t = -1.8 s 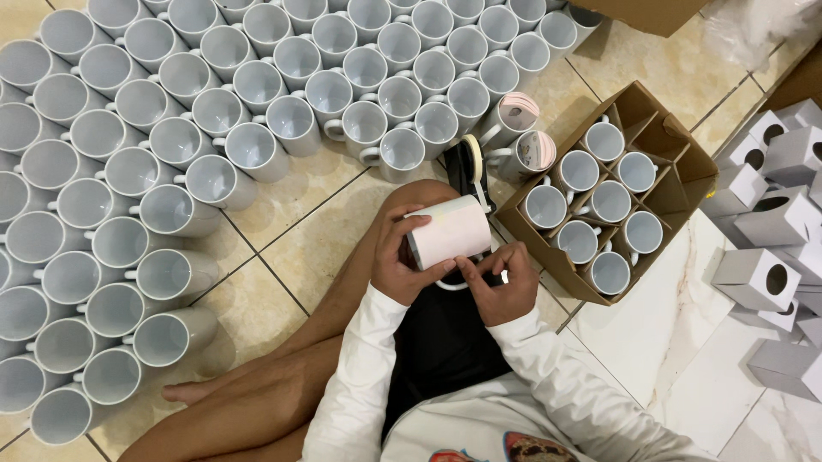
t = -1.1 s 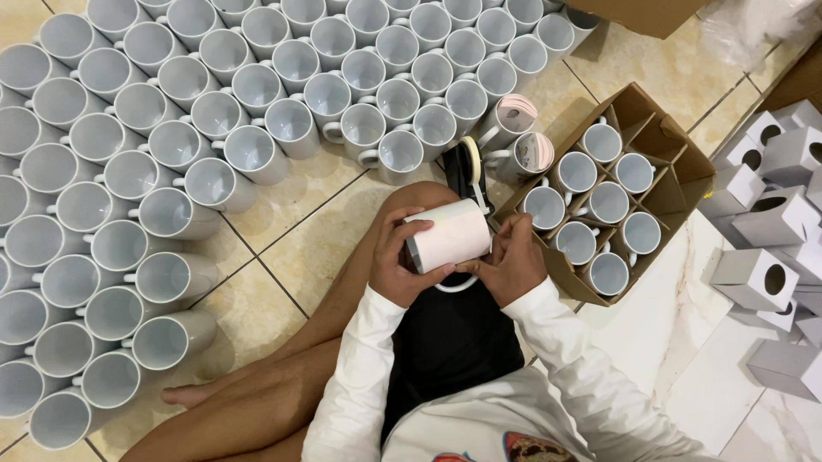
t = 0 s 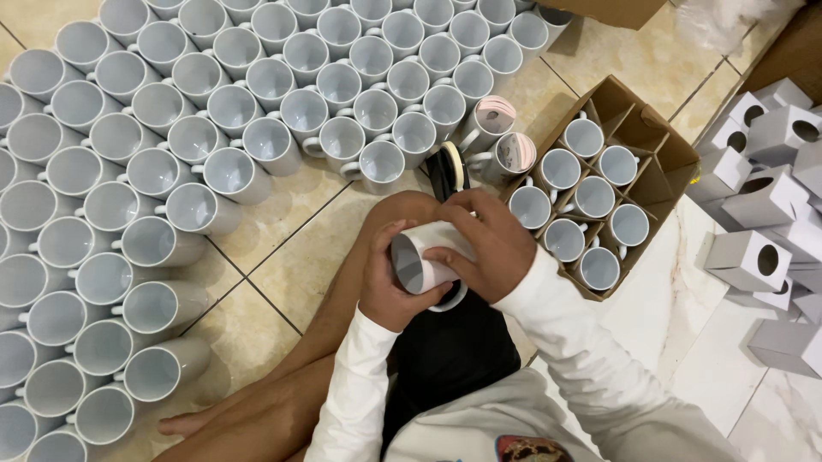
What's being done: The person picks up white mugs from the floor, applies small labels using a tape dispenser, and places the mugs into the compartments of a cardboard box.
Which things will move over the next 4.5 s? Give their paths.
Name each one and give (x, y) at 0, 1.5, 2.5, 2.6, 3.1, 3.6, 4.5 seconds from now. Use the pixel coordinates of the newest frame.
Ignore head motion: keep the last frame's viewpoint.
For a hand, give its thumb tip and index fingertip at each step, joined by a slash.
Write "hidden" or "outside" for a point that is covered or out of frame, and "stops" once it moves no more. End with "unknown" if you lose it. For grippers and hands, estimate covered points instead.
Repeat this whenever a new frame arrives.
white mug with pink label: (429, 257) (634, 177) (626, 171) (630, 165) (617, 148) (604, 126) (598, 119)
cardboard box with dividers: (597, 186) (604, 183) (596, 187) (594, 192) (572, 225) (563, 227) (563, 226)
left hand: (454, 284)/(403, 225) (567, 278)/(579, 260) (544, 269)/(546, 273) (542, 275)/(543, 281) (532, 310)/(534, 315) (523, 319)/(528, 322) (527, 318)/(529, 321)
right hand: (427, 251)/(428, 214) (653, 159)/(647, 153) (634, 155)/(628, 151) (638, 150)/(632, 146) (624, 131)/(619, 128) (612, 107)/(605, 105) (606, 101)/(602, 95)

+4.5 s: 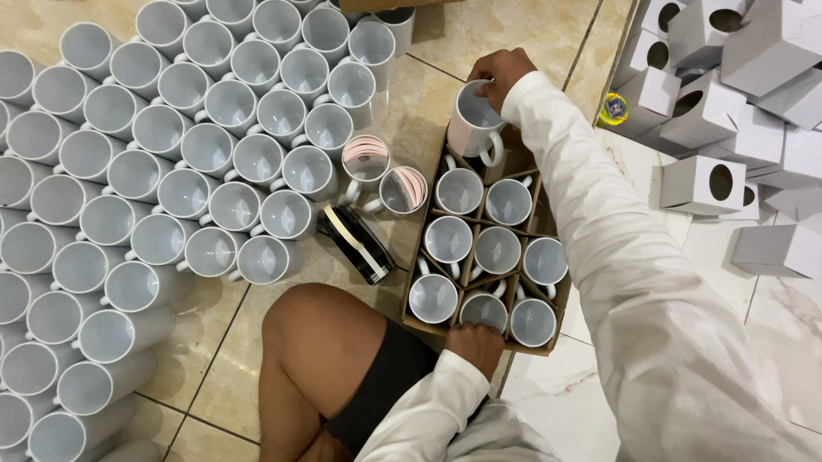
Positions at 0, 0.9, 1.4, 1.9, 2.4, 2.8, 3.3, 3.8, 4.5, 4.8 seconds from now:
white mug with pink label: (477, 118) (475, 124) (475, 128) (473, 134) (473, 135) (476, 138) (473, 130) stops
left hand: (482, 343)/(486, 346) (482, 343)/(486, 346) (481, 343)/(487, 349) (482, 344)/(487, 347) (482, 339)/(487, 345) (485, 339)/(488, 342) (485, 331)/(488, 337) (480, 334)/(484, 335) (484, 311)/(488, 311) (458, 320)/(457, 315)
right hand: (480, 91)/(473, 87) (481, 100)/(472, 97) (479, 101)/(473, 101) (477, 115)/(471, 105) (491, 130)/(490, 118) (483, 160)/(480, 155) (491, 265)/(487, 252) (484, 355)/(482, 317) (489, 328)/(486, 299) (455, 333)/(453, 302)

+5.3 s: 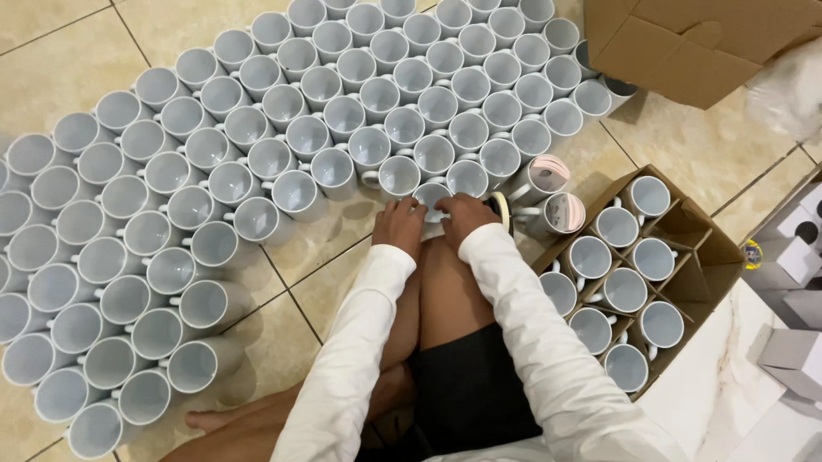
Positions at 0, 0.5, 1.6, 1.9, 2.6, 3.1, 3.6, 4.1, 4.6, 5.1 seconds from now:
white mug: (432, 205) (432, 205) (465, 296) (485, 288) (486, 289) (489, 283) (480, 279) (485, 291) (490, 294) (489, 301)
pink paper label: hidden hidden hidden hidden (548, 167) (562, 166) (501, 274) (489, 298) (492, 301) (492, 308)
left hand: (413, 230)/(423, 212) (418, 227)/(423, 225) (442, 268)/(446, 287) (485, 290)/(476, 297) (468, 296)/(463, 303) (474, 290)/(472, 293) (456, 293)/(467, 286) (462, 293)/(463, 279) (476, 306)/(448, 275) (483, 332)/(469, 282)
right hand: (443, 219)/(441, 211) (434, 229)/(431, 226) (527, 248)/(471, 242) (501, 284)/(497, 246) (548, 176)/(554, 163) (572, 163)/(570, 156) (477, 308)/(473, 302) (504, 312)/(510, 296) (502, 323)/(507, 281) (504, 331)/(507, 288)

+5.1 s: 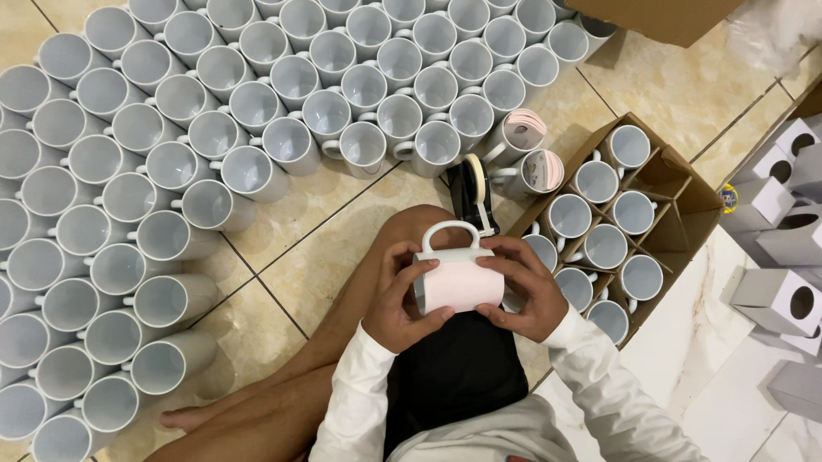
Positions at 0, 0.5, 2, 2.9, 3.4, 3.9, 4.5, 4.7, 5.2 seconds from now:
left hand: (455, 311)/(436, 260) (453, 316)/(437, 264) (455, 318)/(434, 270) (454, 313)/(433, 266) (452, 315)/(431, 270) (451, 314)/(431, 268) (453, 315)/(435, 271) (456, 316)/(440, 274) (456, 320)/(443, 279)
right hand: (477, 307)/(478, 262) (478, 311)/(477, 263) (506, 281)/(504, 277) (495, 227)/(498, 218) (491, 225)/(489, 226) (487, 243)/(505, 241) (505, 249)/(520, 224) (506, 243)/(512, 229) (464, 274)/(465, 267)

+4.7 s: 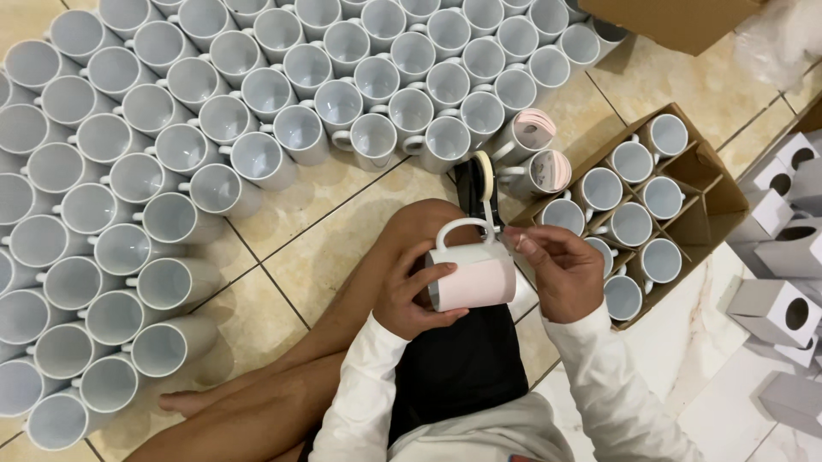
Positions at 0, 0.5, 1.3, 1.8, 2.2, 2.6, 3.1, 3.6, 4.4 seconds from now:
right hand: (517, 238)/(525, 224) (475, 266)/(476, 260) (474, 261)/(483, 248) (469, 305)/(472, 239) (496, 228)/(500, 217) (490, 225)/(492, 223) (500, 233)/(501, 232) (494, 253)/(496, 248) (481, 308)/(484, 304)

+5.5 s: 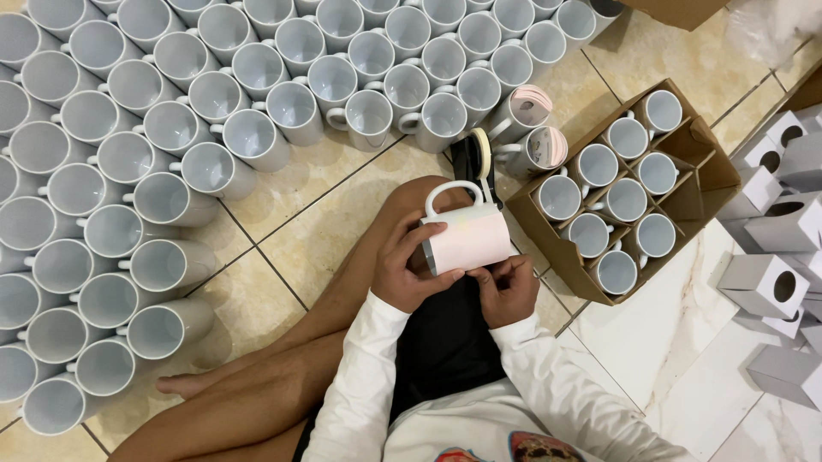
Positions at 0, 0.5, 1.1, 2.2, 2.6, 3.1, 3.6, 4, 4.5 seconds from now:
white mug: (465, 239) (465, 241) (488, 250) (464, 242) (463, 240) (462, 236) (463, 236) (452, 236) (452, 238)
pink paper label: (469, 243) (467, 244) (482, 228) hidden hidden hidden hidden hidden hidden
pink paper label: hidden hidden hidden hidden (552, 145) (556, 143) (558, 140) (488, 211) (470, 236)
left hand: (462, 272)/(440, 223) (460, 272)/(423, 222) (487, 296)/(478, 267) (468, 253)/(450, 280) (463, 254)/(457, 260) (462, 251)/(457, 258) (464, 250)/(455, 265) (429, 243)/(449, 257) (441, 246)/(455, 253)
right hand: (473, 266)/(503, 273) (475, 275)/(497, 226) (528, 264)/(521, 252) (546, 158)/(554, 154) (541, 160)/(551, 158) (555, 154)/(558, 158) (569, 142)/(574, 147) (488, 244)/(491, 244) (479, 242)/(479, 216)

